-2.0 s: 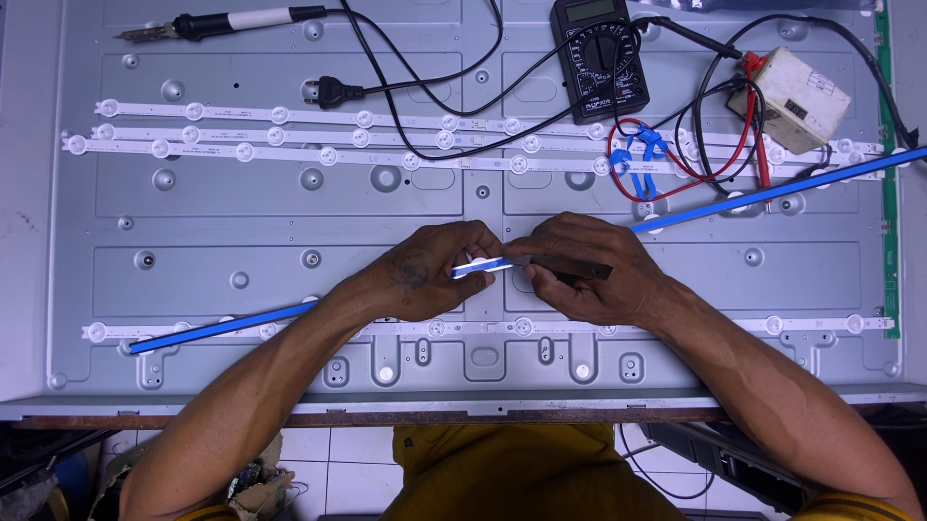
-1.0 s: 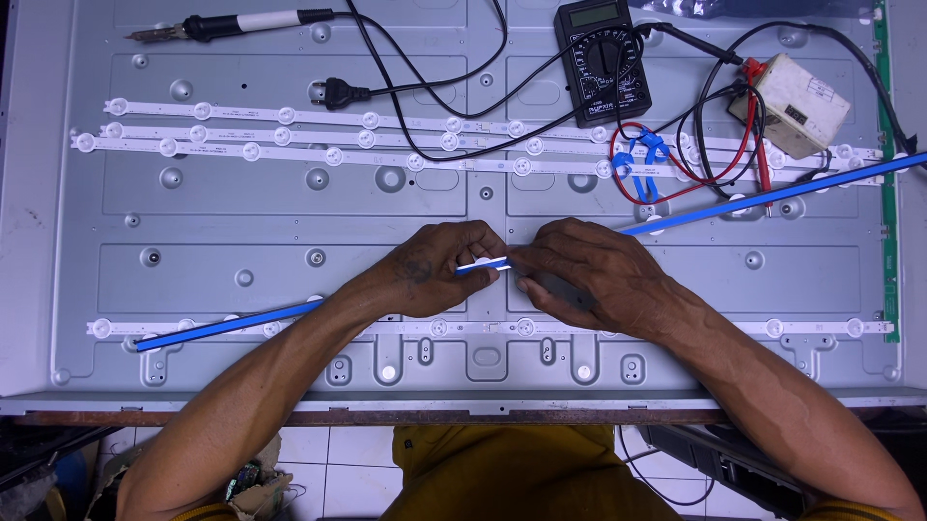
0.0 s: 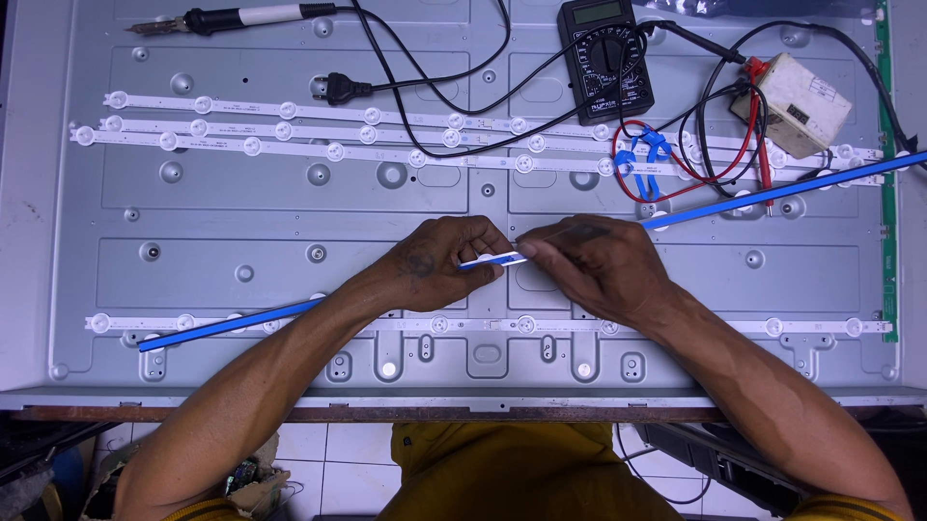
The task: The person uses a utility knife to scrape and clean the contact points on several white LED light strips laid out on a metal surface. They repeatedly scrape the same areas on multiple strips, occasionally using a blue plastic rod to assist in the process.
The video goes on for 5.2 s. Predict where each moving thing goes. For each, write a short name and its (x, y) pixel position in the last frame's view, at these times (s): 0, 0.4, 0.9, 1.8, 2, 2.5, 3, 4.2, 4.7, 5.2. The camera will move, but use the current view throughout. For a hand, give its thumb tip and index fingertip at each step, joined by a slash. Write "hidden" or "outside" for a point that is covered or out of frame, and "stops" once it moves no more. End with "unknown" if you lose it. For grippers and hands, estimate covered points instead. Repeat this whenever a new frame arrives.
dark utility knife blade: (568, 237) (553, 232) (536, 235) hidden hidden hidden (597, 249) (558, 278) (553, 295) (541, 271)
right hand: (528, 244)/(523, 254) (520, 247)/(537, 263) (523, 257)/(535, 270) (501, 275)/(503, 268) (498, 287)/(502, 268) (508, 276)/(511, 275) (535, 241)/(522, 248) (527, 273)/(520, 277) (524, 285)/(528, 277) (517, 274)/(516, 262)

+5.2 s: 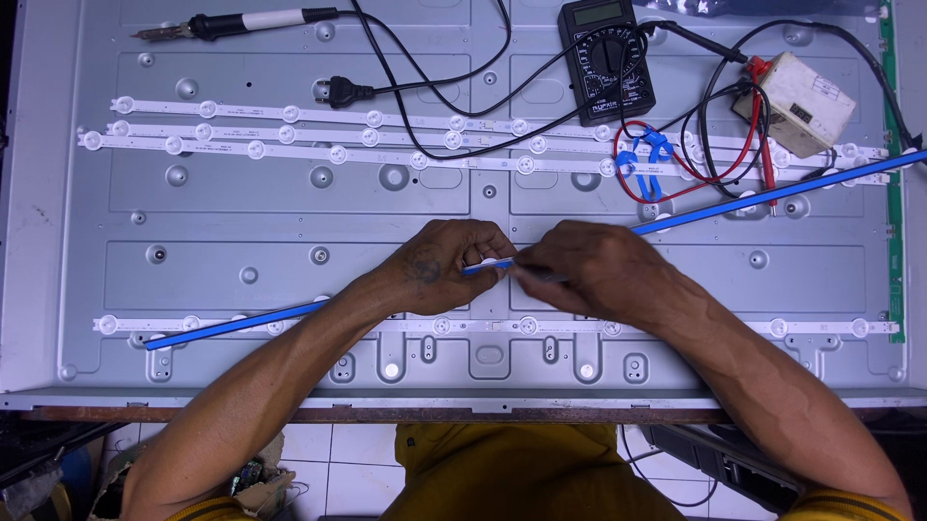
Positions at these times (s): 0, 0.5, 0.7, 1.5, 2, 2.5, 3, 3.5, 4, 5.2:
dark utility knife blade: (542, 272) (609, 228) (642, 229) (613, 247) (617, 247) (636, 258) (627, 260) (592, 297) (559, 334) (551, 329)
left hand: (495, 270)/(507, 260) (477, 262)/(487, 259) (461, 260)/(469, 262) (464, 274)/(489, 258) (470, 286)/(490, 258) (465, 256)/(486, 242) (461, 267)/(489, 236) (474, 284)/(504, 225) stops
right hand: (518, 275)/(517, 263) (572, 224)/(569, 205) (605, 225)/(599, 206) (578, 245)/(566, 230) (584, 244)/(572, 231) (581, 248)/(584, 242) (577, 245)/(575, 231) (523, 289)/(512, 272) (523, 301)/(509, 287) (524, 305)/(514, 294)

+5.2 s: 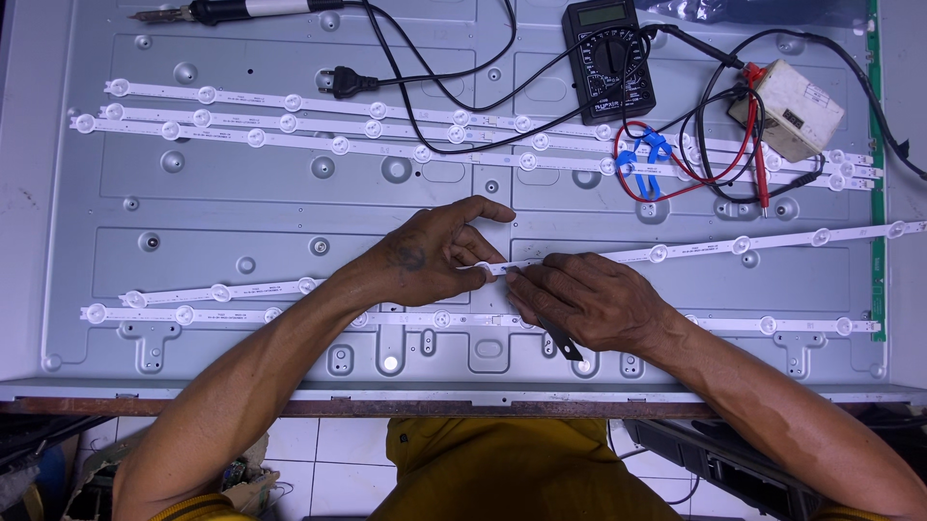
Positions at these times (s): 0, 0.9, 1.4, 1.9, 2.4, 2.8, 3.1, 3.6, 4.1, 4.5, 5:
dark utility knife blade: (552, 323) (532, 328) (595, 251) (600, 253) (558, 264) (539, 276) (537, 276) (545, 265) (533, 278) (527, 276) (538, 277)
left hand: (480, 276)/(506, 220) (485, 278)/(512, 216) (487, 272)/(506, 218) (481, 262)/(501, 214) (480, 270)/(503, 208) (480, 279)/(506, 200) (484, 277)/(508, 195) (479, 278)/(499, 195) (482, 278)/(497, 185) stops
right hand: (525, 299)/(515, 287) (519, 300)/(508, 287) (554, 239)/(544, 224) (555, 232)/(544, 219) (534, 256)/(523, 250) (514, 276)/(512, 266) (516, 268)/(519, 265) (524, 262)/(534, 260) (513, 270)/(516, 266) (516, 270)/(519, 259) (519, 265)/(532, 262)

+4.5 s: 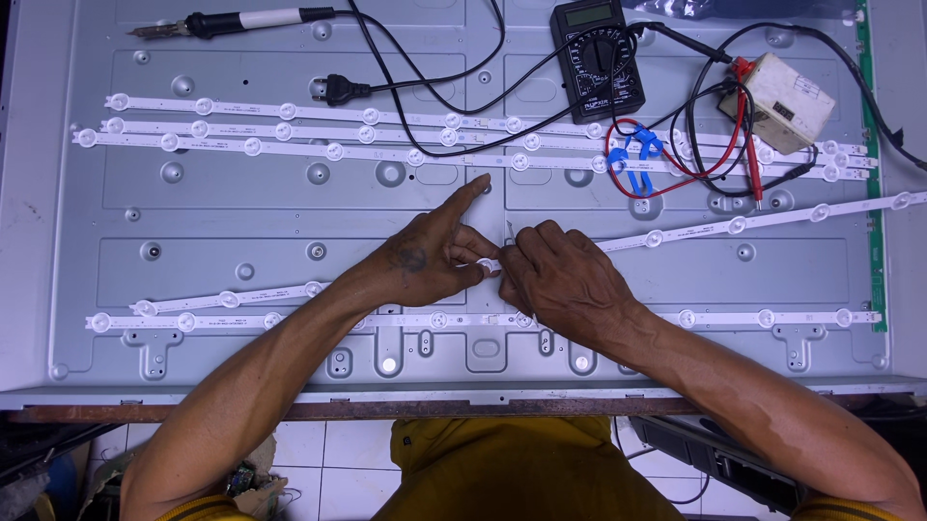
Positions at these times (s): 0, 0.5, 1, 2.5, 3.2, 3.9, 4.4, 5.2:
white LED strip with blue backing: (521, 260) (526, 265) (513, 255) (515, 246) (513, 247) (512, 249) (510, 249) (508, 242)
dark utility knife blade: (521, 275) (532, 275) (551, 274) (525, 299) (517, 284) (570, 247) (545, 256) (520, 263)
left hand: (480, 276)/(488, 185) (480, 282)/(487, 184) (465, 269)/(473, 171) (468, 261)/(474, 161) (470, 262)/(475, 156) (482, 257)/(475, 157) (473, 253)/(469, 151) (469, 253)/(456, 143)
right hand: (511, 269)/(513, 258) (513, 264)/(525, 260) (520, 279)/(530, 272) (504, 297)/(495, 270) (505, 282)/(490, 263) (539, 230)/(520, 221) (513, 288)/(505, 227) (533, 276)/(513, 229)

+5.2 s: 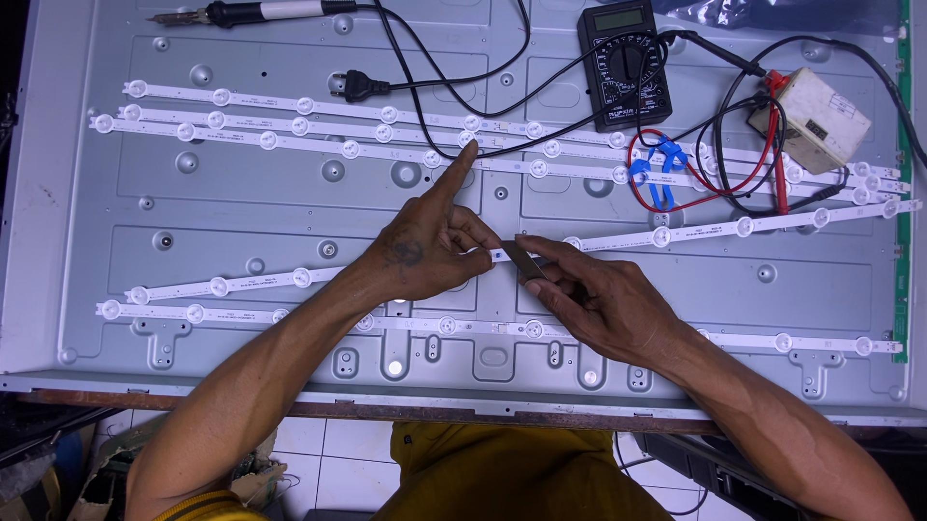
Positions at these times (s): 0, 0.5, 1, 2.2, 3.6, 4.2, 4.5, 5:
white LED strip with blue backing: (521, 252) (522, 252) (522, 253) (523, 257) (512, 261) (485, 264) (484, 267) (477, 270)
dark utility knife blade: (533, 274) (535, 272) (536, 273) (555, 266) (560, 232) (559, 263) (566, 284) (563, 284)
left hand: (481, 261)/(474, 147) (478, 260)/(469, 147) (479, 263)/(472, 148) (495, 270)/(513, 214) (494, 261)/(504, 264) (497, 261)/(499, 267) (499, 265)/(498, 274) (492, 266)/(496, 274)
right hand: (546, 288)/(528, 239) (548, 285)/(525, 248) (552, 284)/(527, 248) (565, 278)/(545, 238) (560, 260)/(556, 250) (555, 279)/(531, 246) (546, 291)/(523, 275) (558, 285)/(525, 267)

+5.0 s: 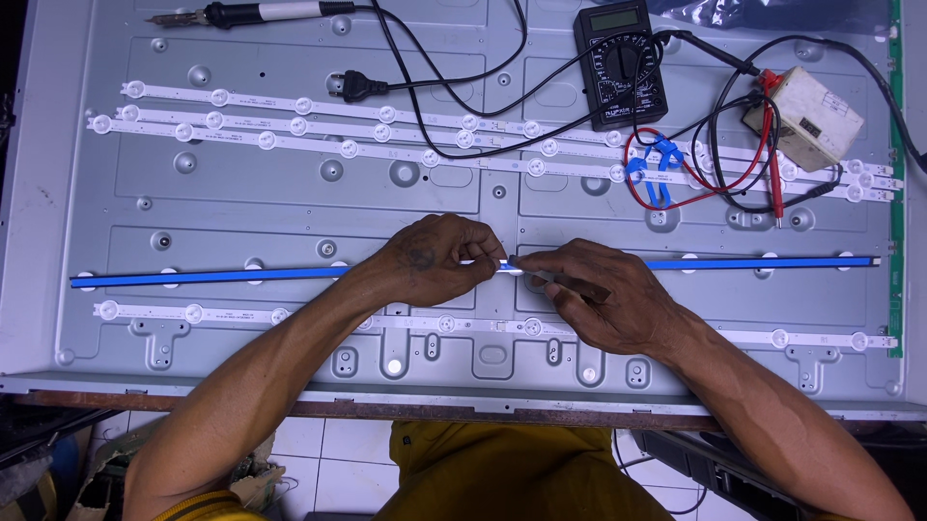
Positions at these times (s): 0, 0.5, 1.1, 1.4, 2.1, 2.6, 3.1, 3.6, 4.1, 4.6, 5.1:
dark utility knife blade: (562, 281) (558, 297) (558, 302) (556, 300) (552, 300) (550, 300) (543, 308) (533, 317) (542, 289) (551, 257) (570, 256)
right hand: (557, 281)/(524, 264) (540, 294)/(515, 276) (539, 304)/(518, 286) (537, 302)/(518, 283) (533, 303)/(516, 279) (530, 302)/(514, 279) (523, 313)/(516, 287) (518, 313)/(511, 290) (507, 297)/(496, 284) (522, 257)/(520, 283) (546, 253)/(537, 266)

